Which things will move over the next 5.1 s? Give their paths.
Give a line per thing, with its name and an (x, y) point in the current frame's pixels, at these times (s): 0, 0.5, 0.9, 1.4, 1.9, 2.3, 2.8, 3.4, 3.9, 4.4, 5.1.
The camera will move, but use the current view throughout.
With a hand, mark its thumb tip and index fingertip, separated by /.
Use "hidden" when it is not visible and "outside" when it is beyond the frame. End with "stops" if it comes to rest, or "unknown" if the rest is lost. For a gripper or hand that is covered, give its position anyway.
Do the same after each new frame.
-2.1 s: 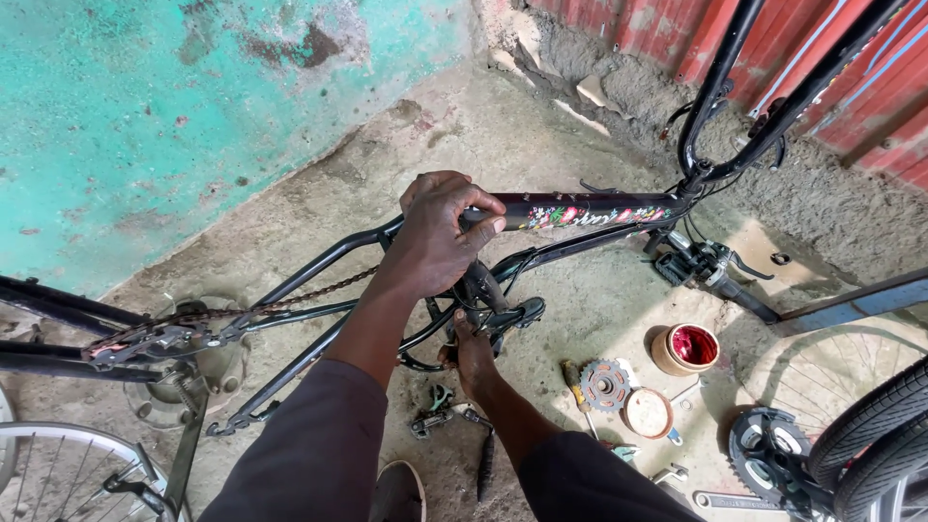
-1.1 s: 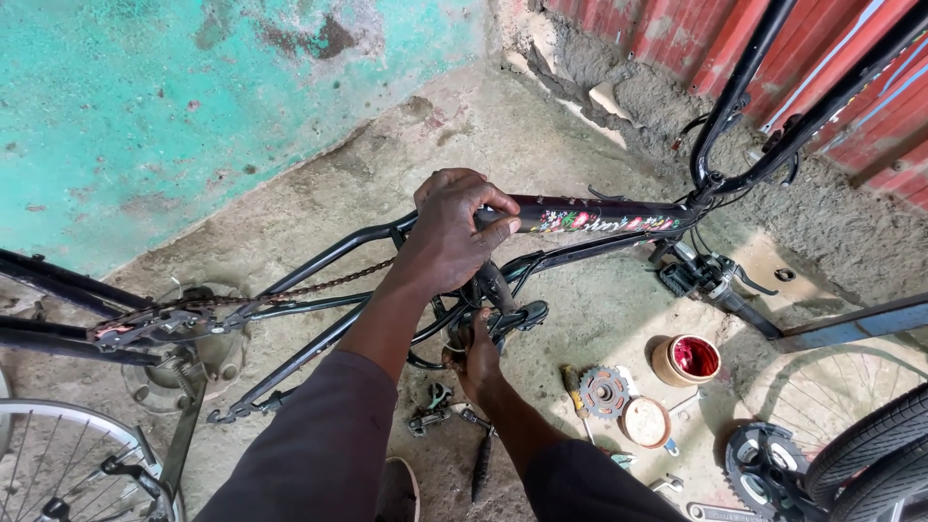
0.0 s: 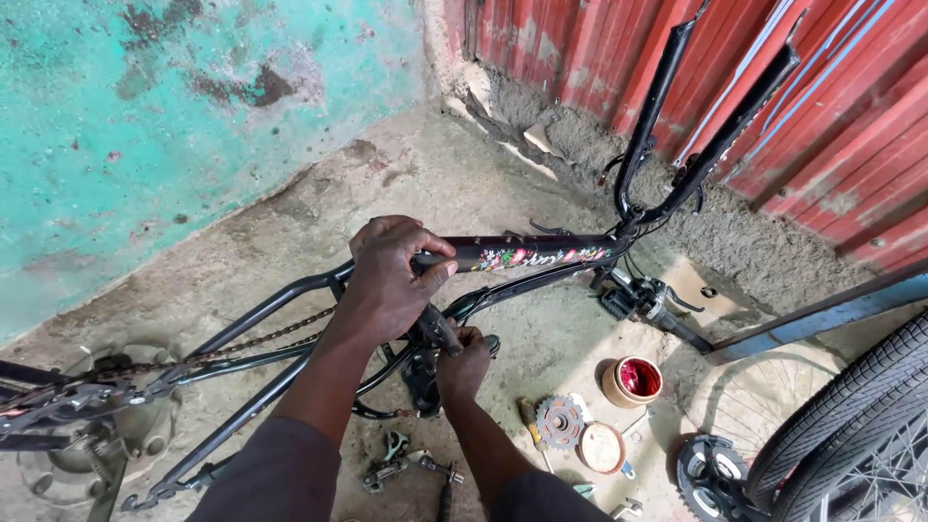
black floral bicycle frame: (493, 255) (492, 255) (491, 256) (497, 253) (499, 255) (497, 252) (495, 250) (491, 254) (489, 252) (493, 254) (491, 281)
thin black bicycle cable: hidden hidden hidden hidden hidden hidden hidden hidden hidden (515, 322) (459, 350)
left hand: (448, 265)/(451, 256) (449, 265)/(451, 257) (451, 265)/(452, 256) (455, 266)/(453, 255) (453, 265)/(453, 256) (451, 265)/(449, 256) (405, 393)/(413, 388) (469, 320)/(460, 312) (454, 317)/(454, 332) (459, 361)/(461, 353) (377, 325)/(340, 298)
right hand: (453, 321)/(451, 343) (503, 302)/(507, 304) (489, 317)/(514, 316) (519, 294)/(522, 288) (500, 307)/(527, 299) (502, 305)/(532, 308) (496, 302)/(532, 308) (498, 301)/(530, 304) (491, 301)/(524, 284) (514, 328)/(501, 326) (506, 341)/(493, 341)

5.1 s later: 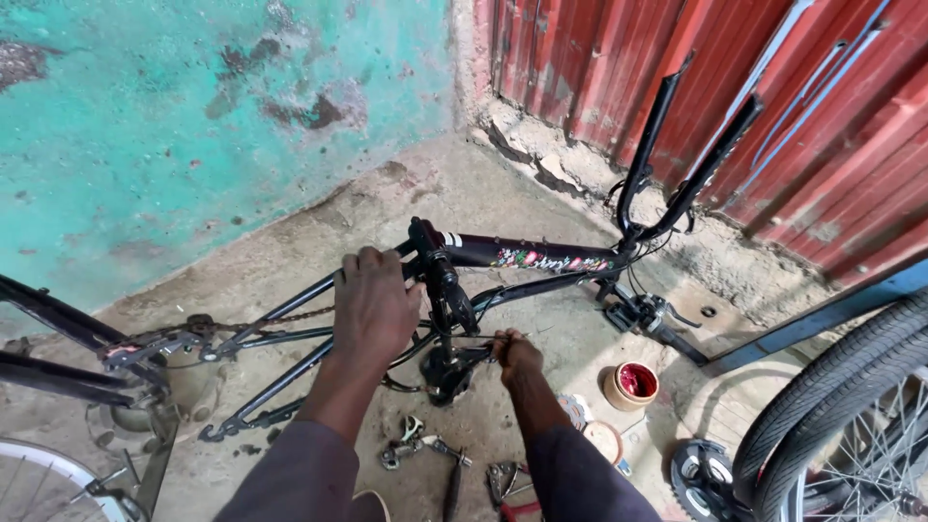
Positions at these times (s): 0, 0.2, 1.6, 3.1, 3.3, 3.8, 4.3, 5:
thin black bicycle cable: (476, 336) (529, 315) (514, 334) (513, 329) (508, 325) (478, 315) (513, 306) (506, 311)
left hand: (421, 282)/(392, 259) (414, 274)/(382, 243) (414, 269)/(376, 242) (410, 271)/(373, 248) (408, 272)/(370, 248) (403, 272)/(369, 243) (413, 271)/(369, 251) (405, 274)/(370, 247)
right hand: (519, 332)/(507, 330) (576, 316)/(567, 307) (515, 341)/(511, 337) (512, 352)/(508, 354) (510, 351)/(501, 349) (435, 356)/(422, 355) (535, 322)/(522, 314) (502, 332)/(486, 333)

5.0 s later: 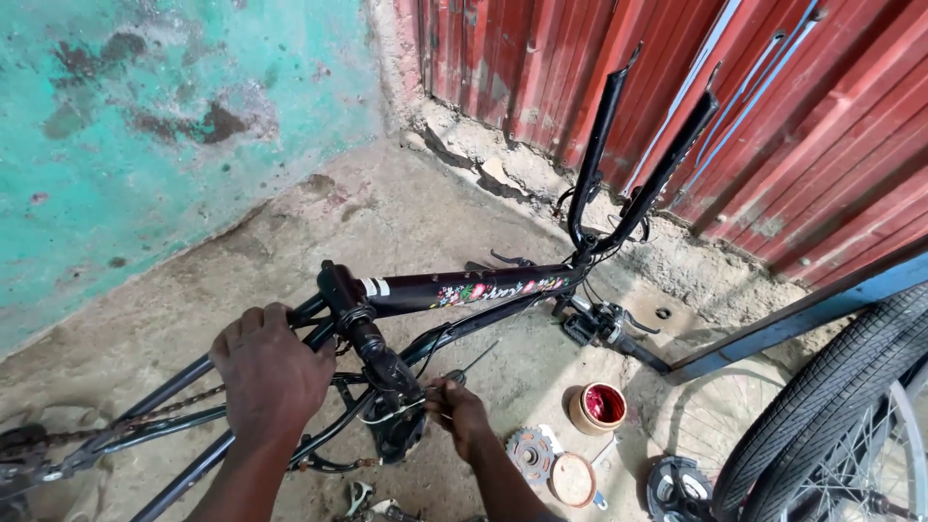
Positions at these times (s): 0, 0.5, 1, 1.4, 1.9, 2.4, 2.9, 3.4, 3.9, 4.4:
black floral bicycle frame: (457, 290) (462, 294) (461, 286) (451, 304) (454, 301) (430, 311) (446, 296) (435, 310) (434, 302) (440, 310)
thin black bicycle cable: (457, 374) (466, 375) (466, 375) (466, 375) (466, 375) (466, 375) (466, 375) (466, 375) (521, 365) (572, 356)
left hand: (330, 347)/(282, 319) (333, 360)/(294, 328) (319, 353)/(310, 315) (294, 355)/(298, 309) (295, 354)/(295, 306) (282, 351)/(263, 304) (453, 319)/(430, 276) (453, 306)/(417, 285) (456, 301)/(419, 282) (455, 308)/(420, 290)
right hand: (457, 381)/(440, 384) (653, 207)/(683, 214) (676, 134)/(691, 134) (694, 154)/(703, 141) (713, 173)/(725, 166) (698, 199)/(678, 197) (623, 296)/(599, 312) (566, 316)/(563, 311) (597, 309)/(595, 309) (571, 342)/(563, 341)

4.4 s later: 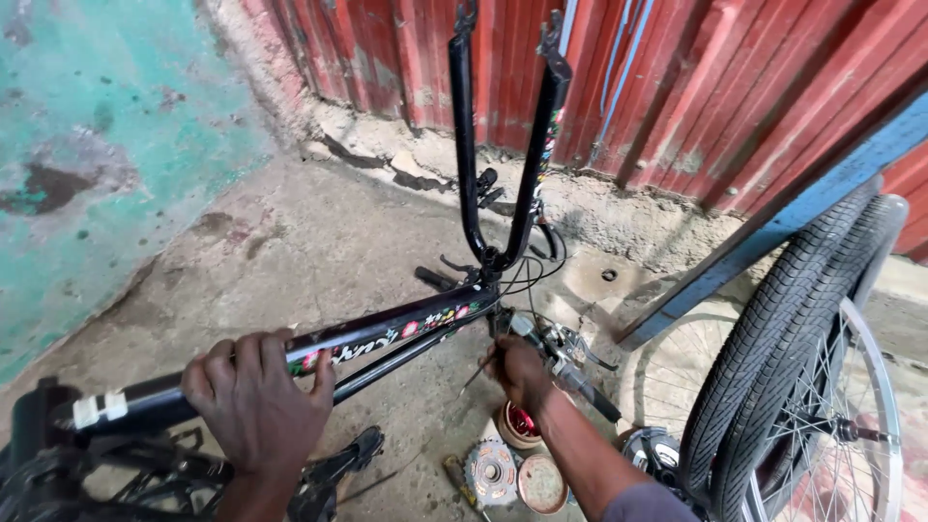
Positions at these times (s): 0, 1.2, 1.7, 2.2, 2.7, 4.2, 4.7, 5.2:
thin black bicycle cable: (476, 374) (503, 394) (480, 394) (447, 502) (394, 476) (438, 506) (448, 478) (462, 452)
left hand: (327, 349)/(277, 338) (466, 492)/(466, 459) (450, 496)/(449, 485) unknown
right hand: (506, 335)/(497, 335) (510, 314)/(512, 306) (498, 322)/(500, 308) (485, 441)/(472, 442) (538, 429)/(513, 418) outside/(390, 502) (389, 489)/(397, 482) (483, 404)/(488, 400)

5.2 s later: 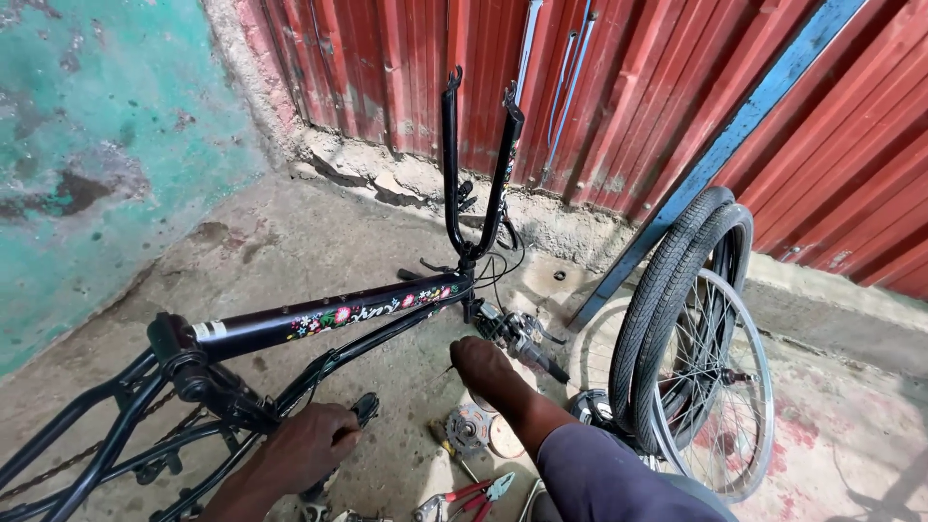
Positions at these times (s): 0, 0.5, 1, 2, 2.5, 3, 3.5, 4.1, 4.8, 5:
thin black bicycle cable: (450, 368) (435, 391) (422, 371) (378, 423) (446, 464) (433, 433) (423, 437) (400, 405) (408, 449) (408, 449)
left hand: (352, 441)/(346, 443) (349, 462)/(349, 447) (341, 427)/(344, 421) (278, 478)/(270, 489) (336, 481)/(331, 454) (491, 481)/(491, 458) (377, 480)/(370, 444) (333, 418)/(333, 393) (262, 494)/(246, 488) (342, 473)/(334, 462)
right hand: (461, 355)/(465, 350) (364, 434)/(359, 431) (369, 419)/(366, 399) (423, 503)/(414, 461) (530, 454)/(523, 446) outside (496, 398)/(490, 397) (412, 478)/(406, 448) (475, 366)/(466, 356) (464, 356)/(456, 344)

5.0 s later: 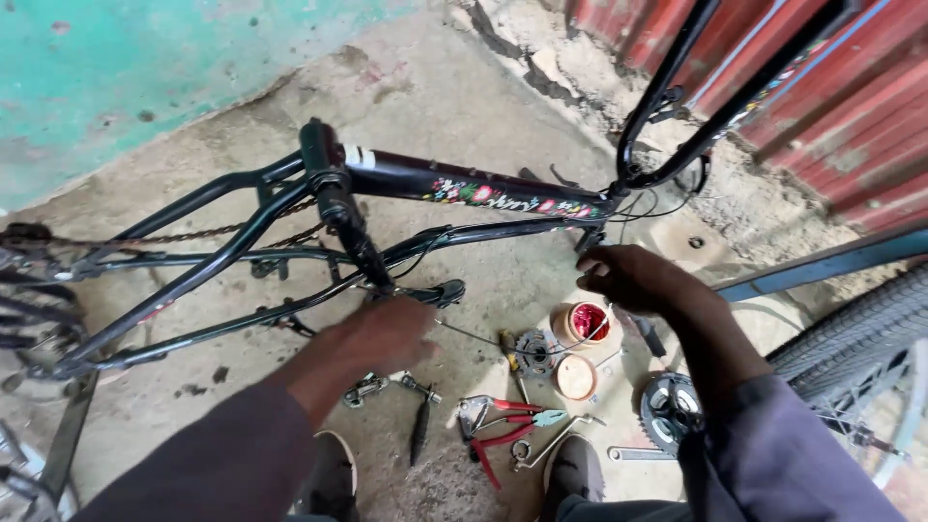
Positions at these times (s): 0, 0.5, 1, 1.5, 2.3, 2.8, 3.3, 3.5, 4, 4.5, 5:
black floral bicycle frame: (468, 188) (468, 188) (468, 188) (446, 190) (444, 203) (464, 170) stops
dark red rag: outside outside outside outside outside outside outside outside outside (646, 426) outside
left hand: (430, 346)/(421, 331) (441, 348)/(437, 317) (411, 230)/(407, 232) (322, 209)/(304, 213) (284, 222)/(258, 208) (366, 257)/(354, 228) (631, 362)/(653, 321) (716, 455)/(733, 416) (659, 497)/(657, 460) (646, 438)/(666, 411) (609, 421)/(602, 423)
right hand: (588, 283)/(580, 266) (578, 288)/(572, 269) (488, 255)/(493, 247) (407, 278)/(414, 240) (506, 298)/(504, 282) (596, 300)/(578, 279) (821, 513)/(814, 500) outside outside (667, 470)/(702, 437) outside

